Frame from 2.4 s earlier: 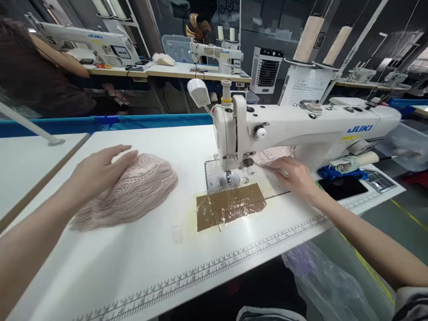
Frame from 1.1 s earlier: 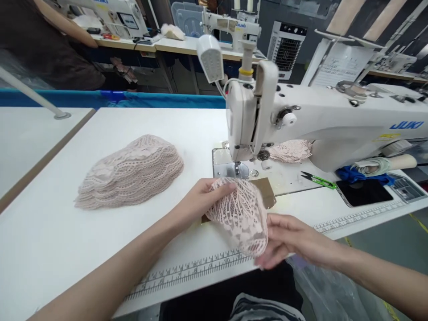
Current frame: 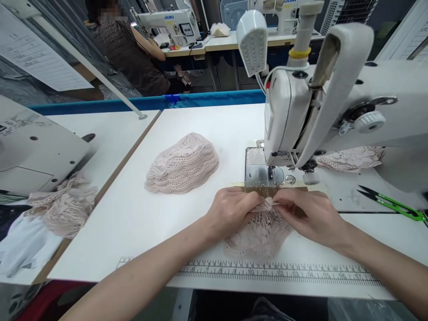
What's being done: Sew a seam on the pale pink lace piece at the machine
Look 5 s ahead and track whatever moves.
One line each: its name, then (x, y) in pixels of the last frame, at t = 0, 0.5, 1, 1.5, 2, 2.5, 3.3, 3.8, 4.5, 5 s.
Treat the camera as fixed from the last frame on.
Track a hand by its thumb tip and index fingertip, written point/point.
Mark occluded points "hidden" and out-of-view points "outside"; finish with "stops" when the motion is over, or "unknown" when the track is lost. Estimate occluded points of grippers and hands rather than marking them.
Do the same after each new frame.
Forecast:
pale pink lace piece: (261, 230) (260, 231) (260, 233) (260, 234) (258, 234) (259, 257) (277, 226) (275, 218) (277, 211) (280, 210)
left hand: (261, 201)/(261, 205) (263, 202)/(260, 207) (262, 201)/(260, 207) (266, 207)/(262, 207) (261, 210)/(269, 200) (279, 232)/(281, 232) (266, 212)/(275, 202) (271, 203)/(277, 192) (277, 205)/(276, 187) (277, 205)/(275, 187)
right hand: (279, 205)/(275, 202) (279, 207)/(275, 205) (279, 208)/(275, 204) (280, 207)/(270, 204) (283, 212)/(272, 212) (289, 234)/(281, 241) (281, 193)/(267, 188) (290, 194)/(277, 182) (287, 188)/(279, 175) (285, 188)/(278, 176)

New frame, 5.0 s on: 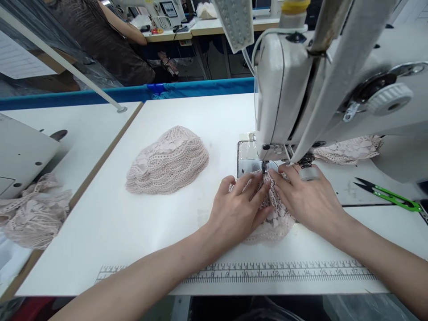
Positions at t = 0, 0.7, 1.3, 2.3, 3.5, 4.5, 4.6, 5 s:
pale pink lace piece: (274, 209) (272, 203) (267, 190) (268, 187) (269, 176) (267, 177) stops
left hand: (271, 203)/(269, 183) (270, 199)/(269, 179) (250, 202)/(260, 212) (264, 203)/(254, 211) (260, 198)/(270, 185) (263, 181)/(266, 188) (264, 191)/(267, 194) (258, 206)/(269, 195)
right hand: (280, 184)/(273, 171) (280, 182)/(274, 168) (288, 195)/(288, 204) (288, 195)/(278, 198) (285, 189)/(276, 192) (276, 183)/(270, 185) (276, 187)/(269, 188) (278, 192)/(271, 195)

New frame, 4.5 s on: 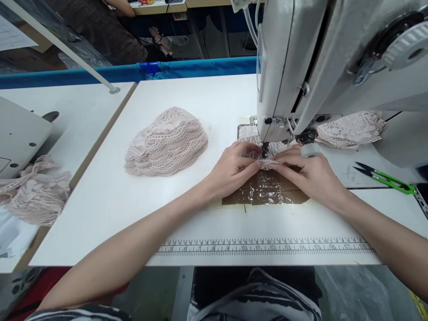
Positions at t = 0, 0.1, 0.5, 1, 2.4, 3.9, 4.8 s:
pale pink lace piece: (266, 159) (265, 159) (264, 161) (263, 156) (259, 148) (255, 139) (265, 183)
left hand: (263, 163)/(266, 170) (263, 173)/(266, 176) (257, 187)/(268, 177) (257, 176)/(269, 168) (262, 179)/(267, 165) (256, 168)/(256, 150) (256, 172)/(263, 165)
right hand: (275, 165)/(269, 168) (275, 169)/(268, 171) (277, 174)/(270, 177) (278, 166)/(271, 167) (274, 170)/(269, 157) (275, 166)/(271, 151) (279, 170)/(273, 164)

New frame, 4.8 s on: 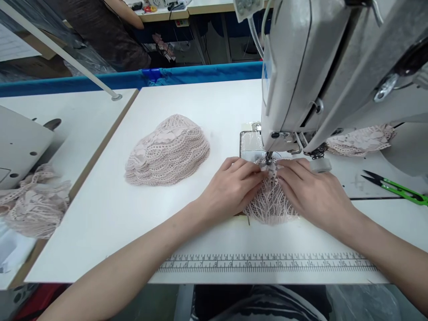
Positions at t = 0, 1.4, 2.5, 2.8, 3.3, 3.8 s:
pale pink lace piece: (270, 193) (276, 194) (274, 184) (273, 184) (273, 180) (271, 174)
left hand: (260, 183)/(268, 175) (273, 193)/(274, 173) (267, 199)/(274, 179) (263, 195)/(271, 180) (263, 192)/(274, 180) (262, 189)/(274, 179)
right hand: (284, 180)/(277, 173) (282, 174)/(277, 158) (295, 183)/(278, 186) (297, 185)/(276, 187) (295, 183)/(274, 180) (286, 183)/(272, 179)

